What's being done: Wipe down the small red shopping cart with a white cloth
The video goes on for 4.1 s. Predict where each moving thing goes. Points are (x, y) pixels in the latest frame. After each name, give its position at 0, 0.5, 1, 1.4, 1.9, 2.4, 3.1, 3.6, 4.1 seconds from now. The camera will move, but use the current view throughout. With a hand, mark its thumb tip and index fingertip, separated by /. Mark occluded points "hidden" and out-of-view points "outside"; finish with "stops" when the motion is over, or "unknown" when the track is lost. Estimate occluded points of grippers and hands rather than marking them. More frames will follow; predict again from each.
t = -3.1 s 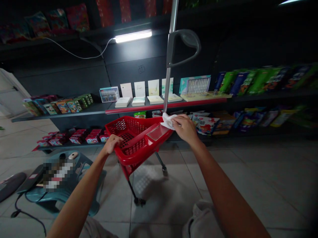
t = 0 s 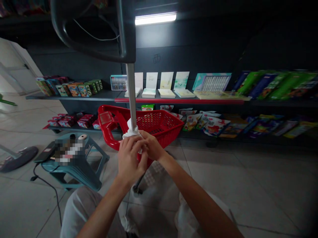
white cloth: (132, 132) (155, 134) (173, 133) (148, 134) (180, 131) (151, 137) (157, 136) (154, 138) (151, 140)
left hand: (145, 151)/(149, 146) (136, 140)/(139, 131) (141, 134)/(136, 135) (144, 132)/(137, 134) (145, 129)/(137, 131) (147, 128)/(139, 131) (148, 127)/(141, 129) stops
right hand: (137, 142)/(133, 136) (160, 135)/(154, 130) (177, 135)/(171, 129) (155, 137)/(151, 127) (185, 134)/(184, 127) (148, 139)/(149, 134) (162, 136)/(158, 132) unknown

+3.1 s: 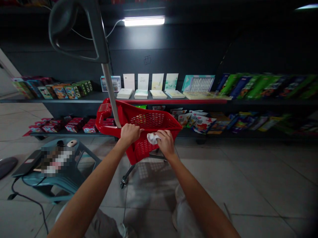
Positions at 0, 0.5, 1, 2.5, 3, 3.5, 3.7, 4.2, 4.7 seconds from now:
white cloth: (153, 138) (149, 140) (146, 142) (141, 156) (152, 146) (163, 135) (167, 127) (166, 139) (161, 146)
left hand: (144, 129)/(136, 132) (144, 129)/(136, 132) (144, 128)/(137, 132) (141, 129)/(136, 132) (141, 131)/(137, 133) (139, 129)/(133, 131) (137, 126)/(130, 131) (125, 124)/(121, 129) (122, 126)/(122, 122)

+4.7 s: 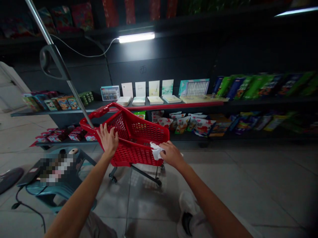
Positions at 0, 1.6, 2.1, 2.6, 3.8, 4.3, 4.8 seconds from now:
small red shopping cart: (130, 138) (123, 142) (124, 140) (125, 140) (132, 145) (138, 145) (137, 150)
white cloth: (157, 151) (165, 147) (161, 161) (160, 162) (157, 140) (156, 141) (153, 144)
left hand: (119, 133)/(118, 129) (141, 152)/(141, 157) (143, 150)/(142, 156) (142, 150)/(142, 155) (135, 159)/(140, 153) (130, 156)/(134, 149) (122, 162)/(129, 158)
right hand: (163, 150)/(160, 150) (163, 145)/(164, 141) (159, 155)/(160, 152) (158, 156)/(160, 155) (164, 143)/(158, 137) (162, 145)/(157, 139) (158, 146)/(152, 141)

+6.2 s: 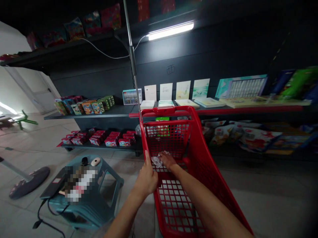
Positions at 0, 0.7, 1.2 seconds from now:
white cloth: (158, 160) (172, 159) (183, 134)
right hand: (155, 154)/(155, 149) (178, 158)/(174, 156) (187, 138)/(183, 132)

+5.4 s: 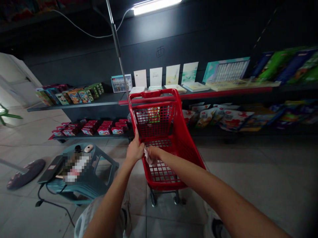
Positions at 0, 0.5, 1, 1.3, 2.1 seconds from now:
white cloth: hidden hidden (178, 178) (154, 176) (177, 140)
left hand: (142, 144)/(135, 128) (142, 145)/(136, 128) (142, 145)/(136, 128) (141, 145)/(135, 129) (140, 137)/(137, 128)

